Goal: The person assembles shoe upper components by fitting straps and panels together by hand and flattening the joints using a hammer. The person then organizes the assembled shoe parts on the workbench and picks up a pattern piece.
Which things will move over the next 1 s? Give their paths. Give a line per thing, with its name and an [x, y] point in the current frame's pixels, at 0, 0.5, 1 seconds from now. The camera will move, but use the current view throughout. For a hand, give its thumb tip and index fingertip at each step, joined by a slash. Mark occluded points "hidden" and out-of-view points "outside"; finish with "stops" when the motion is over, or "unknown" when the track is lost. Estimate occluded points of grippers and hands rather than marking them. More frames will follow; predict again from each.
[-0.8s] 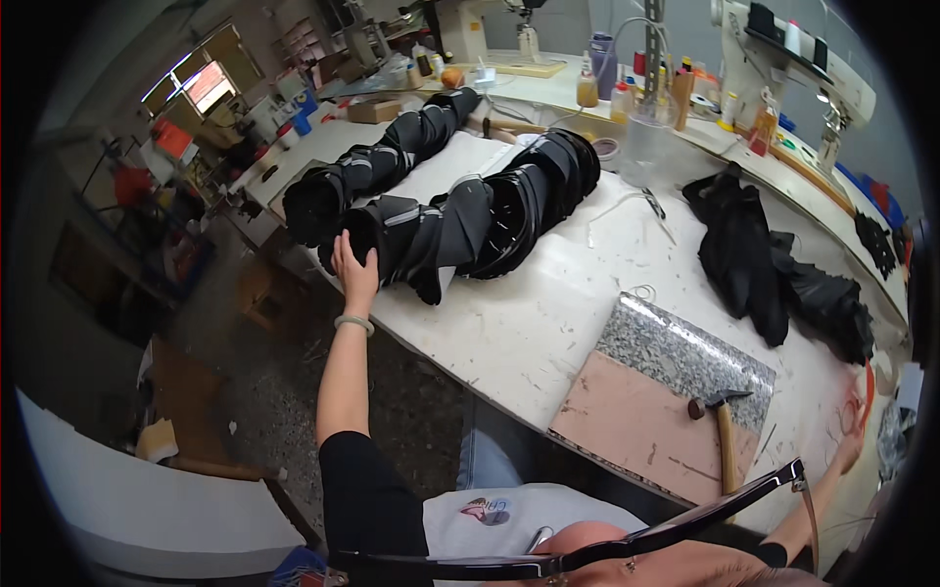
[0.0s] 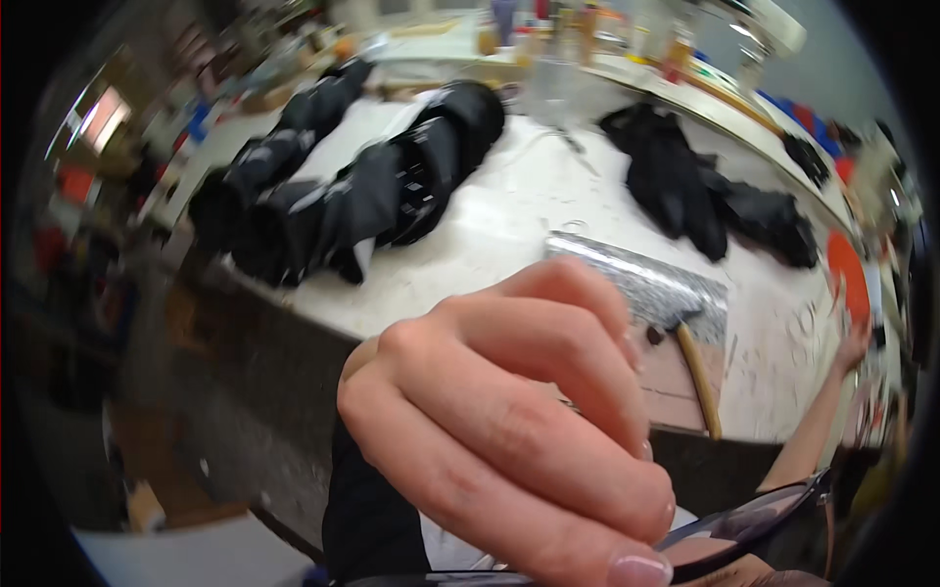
orange shoe pattern piece: [848, 279] [652, 317] [566, 251]
left hand: [623, 537]/[637, 550] [633, 304]/[639, 293] [537, 272]/[552, 255]
right hand: [858, 308]/[860, 299] [652, 412]/[652, 393] [676, 280]/[679, 256]

